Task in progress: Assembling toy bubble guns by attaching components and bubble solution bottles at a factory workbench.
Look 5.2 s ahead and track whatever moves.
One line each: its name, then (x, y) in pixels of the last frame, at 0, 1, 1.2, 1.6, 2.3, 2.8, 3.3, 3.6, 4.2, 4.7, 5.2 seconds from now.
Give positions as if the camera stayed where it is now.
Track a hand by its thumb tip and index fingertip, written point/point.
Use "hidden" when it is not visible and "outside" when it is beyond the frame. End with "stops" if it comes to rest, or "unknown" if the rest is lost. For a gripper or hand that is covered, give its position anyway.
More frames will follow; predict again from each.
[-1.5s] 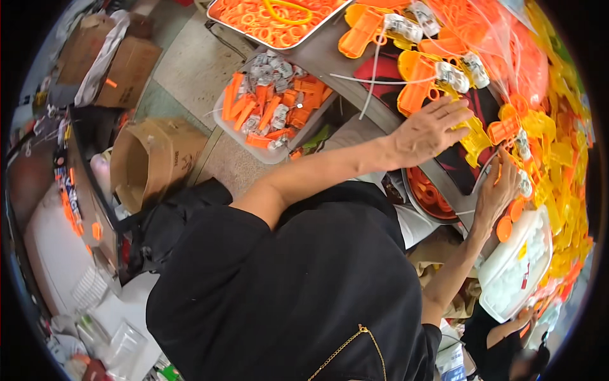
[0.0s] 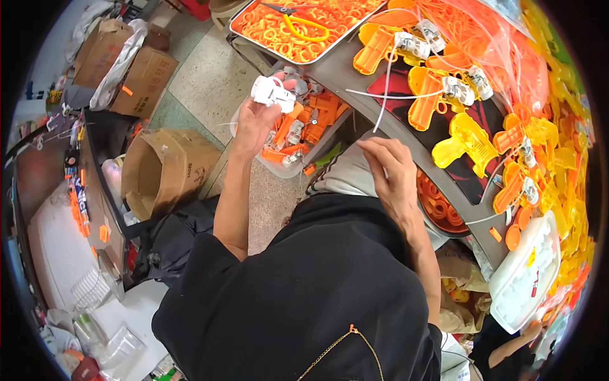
yellow toy gun shell half: (468, 140) (468, 140) (468, 140) (468, 140) (485, 140) (492, 144) (475, 143) (493, 140) (498, 154) (500, 140) (500, 140)
white bubble motor unit: (272, 93) (418, 210) (421, 209) (495, 235) (494, 178) stops
orange battery grip: hidden hidden hidden (450, 194) (509, 222) (509, 222) (509, 222) (509, 222) (508, 208) (512, 204) (513, 172)
left hand: (277, 104)/(277, 76) (401, 201)/(446, 204) (410, 195)/(444, 204) (463, 150)/(487, 136) (470, 134)/(478, 121) (473, 135)/(480, 125) (463, 140)/(469, 128) (473, 148)/(481, 137) (476, 146)/(473, 142) (502, 161)/(504, 155) (473, 204)/(477, 210)
right hand: (368, 155)/(363, 142) (443, 161)/(431, 150) (446, 164)/(437, 154) (523, 221)/(510, 216) (480, 164)/(482, 164) (481, 163)/(483, 166) (478, 159)/(478, 164) (475, 151)/(480, 156) (498, 219)/(511, 215) (505, 218)/(510, 214) (498, 183)/(514, 178)

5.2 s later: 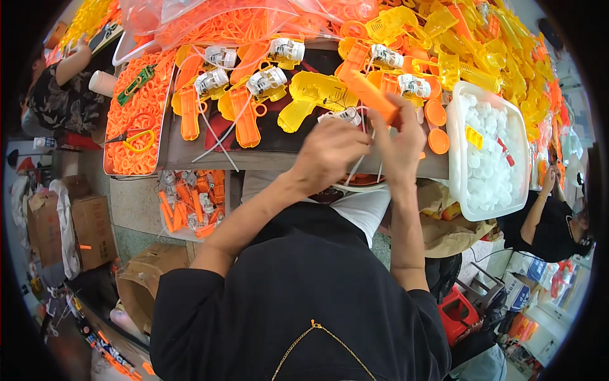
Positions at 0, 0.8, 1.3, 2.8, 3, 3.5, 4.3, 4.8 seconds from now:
yellow toy gun shell half: (314, 95) (309, 84) (310, 84) (331, 95) (335, 96) (321, 106) (336, 115) (336, 115)
white bubble motor unit: (341, 117) (341, 117) (341, 117) (362, 105) (363, 106) (350, 118) (326, 95) (334, 96)
orange battery grip: (372, 96) (311, 99) (313, 99) (306, 101) (314, 97) (301, 113) (293, 141) (293, 141)
left hand: (358, 158)/(369, 158) (317, 117)/(313, 102) (319, 116)/(317, 101) (314, 108)/(312, 94) (317, 107)/(314, 94) (302, 125)/(301, 110) (325, 105)/(327, 80) (329, 109)/(332, 83)
right hand: (374, 115)/(388, 96) (338, 97)/(338, 88) (341, 85)/(346, 85) (361, 110)/(371, 92) (361, 109)/(369, 92) (365, 123)/(357, 102) (354, 133)/(357, 124) (318, 169)/(319, 164)

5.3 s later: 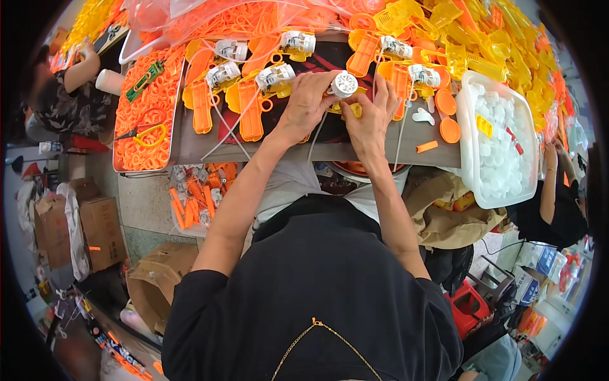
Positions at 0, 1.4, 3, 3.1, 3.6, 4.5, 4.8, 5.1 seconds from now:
yellow toy gun shell half: (344, 105) (347, 94) (319, 94) (318, 94) (329, 94) stops
white bubble motor unit: (343, 84) (348, 78) (341, 100) (340, 101) (348, 103) (356, 108) stops
left hand: (337, 98)/(341, 73) (333, 90)/(347, 67) (335, 123)/(336, 112) (333, 128)/(338, 116) (330, 117)/(343, 102) (332, 120)/(344, 102) stops
right hand: (342, 104)/(348, 101) (347, 106)/(367, 60) (348, 130)/(346, 98) (347, 130)/(346, 98) (348, 118)/(354, 96) (370, 41)/(373, 40) (350, 24)/(352, 27) (368, 26)/(349, 14)

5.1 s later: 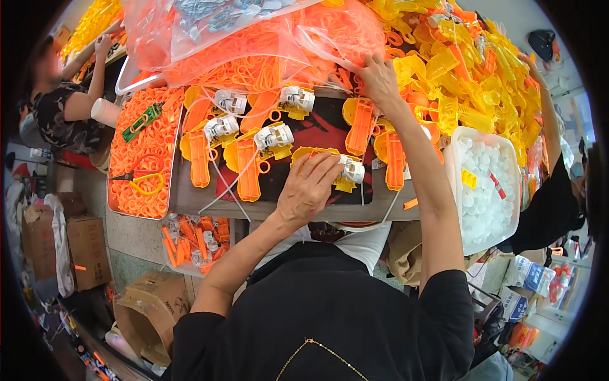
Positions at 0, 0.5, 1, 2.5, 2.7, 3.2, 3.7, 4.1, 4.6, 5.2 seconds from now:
yellow toy gun shell half: (322, 158) (318, 161) (322, 154) (327, 159) (331, 159) (329, 159) (318, 154) (321, 151) (320, 155) (321, 111)
white bubble motor unit: (350, 170) (349, 172) (349, 159) (348, 157) (347, 158) (341, 158) (339, 157) (338, 155) (348, 163) (346, 100)
orange battery grip: hidden hidden hidden (308, 190) (308, 191) (319, 160) (310, 159) (312, 155) hidden hidden
small orange ring trigger: hidden hidden (357, 193) (325, 164) (326, 164) hidden hidden hidden hidden hidden
left hand: (326, 183)/(339, 166) (327, 187)/(339, 168) (332, 163)/(338, 149) (326, 154)/(317, 147) (327, 158)/(316, 150) (330, 159)/(323, 152) (324, 180)/(329, 170) (322, 170)/(334, 158) (324, 182)/(334, 159) (338, 127)/(335, 101)
right hand: (364, 77)/(346, 64) (330, 78)/(341, 79) (362, 189)/(359, 190) (332, 184)/(330, 169) (324, 194)/(319, 176) (344, 174)/(343, 155) (338, 167)/(343, 154) (338, 167)/(342, 155) (349, 130)/(350, 118) (361, 124)/(360, 105)

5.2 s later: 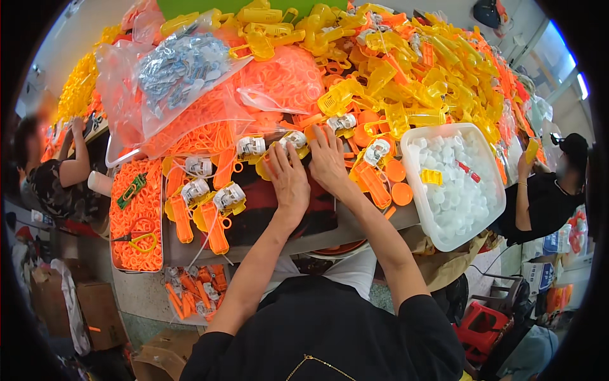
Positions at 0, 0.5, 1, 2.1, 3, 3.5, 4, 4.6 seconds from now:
yellow toy gun shell half: (274, 158) (282, 158) (282, 158) (290, 151) stops
white bubble motor unit: (293, 142) (293, 143) (293, 143) (312, 158) stops
orange battery grip: hidden (282, 170) (282, 170) (282, 157) stops
yellow toy gun shell half: hidden hidden hidden (303, 204) (281, 192) (278, 193) (285, 195) (285, 195)
white bubble motor unit: hidden hidden hidden hidden (180, 260) (174, 281) (194, 293) (276, 282)
orange battery grip: hidden hidden hidden hidden hidden hidden (247, 298) (260, 266)
left hand: (297, 168)/(288, 145) (312, 214)/(300, 183) (314, 212)/(305, 190) (272, 178)/(282, 166) (185, 253)/(173, 251) (179, 282)/(170, 280) (202, 302)/(183, 291) (275, 310)/(290, 303)
right hand: (317, 159)/(311, 142) (326, 66)/(333, 60) (352, 38)/(354, 37) (298, 192)/(284, 192) (288, 193)/(281, 182) (292, 194)/(284, 186) (227, 270)/(218, 253) (250, 253)/(247, 257)

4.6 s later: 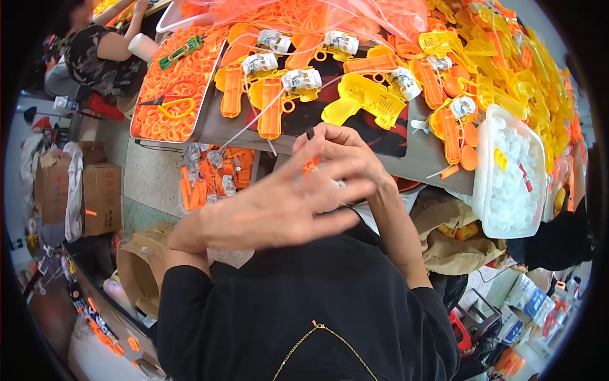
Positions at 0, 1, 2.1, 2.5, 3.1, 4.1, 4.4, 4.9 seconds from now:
yellow toy gun shell half: (364, 99) (364, 99) (380, 101) (360, 110) (379, 103) (374, 98) stops
white bubble motor unit: (335, 186) (437, 156) (386, 137) (386, 137) (386, 137) (386, 137) (370, 120) (382, 133)
orange battery grip: (310, 166) (472, 156) (441, 164) (441, 164) (417, 144) (430, 143) (426, 138) (434, 112)
left hand: (321, 220)/(343, 216) (353, 91)/(358, 72) (364, 100)/(370, 87) (353, 109)/(354, 92) (369, 108)/(363, 106) (389, 120)/(384, 115) (366, 105)/(366, 102) (405, 167)/(426, 160)
right hand: (315, 141)/(308, 144) (420, 112)/(414, 103) (382, 120)/(386, 120) (369, 121)/(377, 124) (418, 162)/(429, 144) (425, 151)/(433, 140) (420, 149)/(426, 138) (445, 123)/(447, 113)

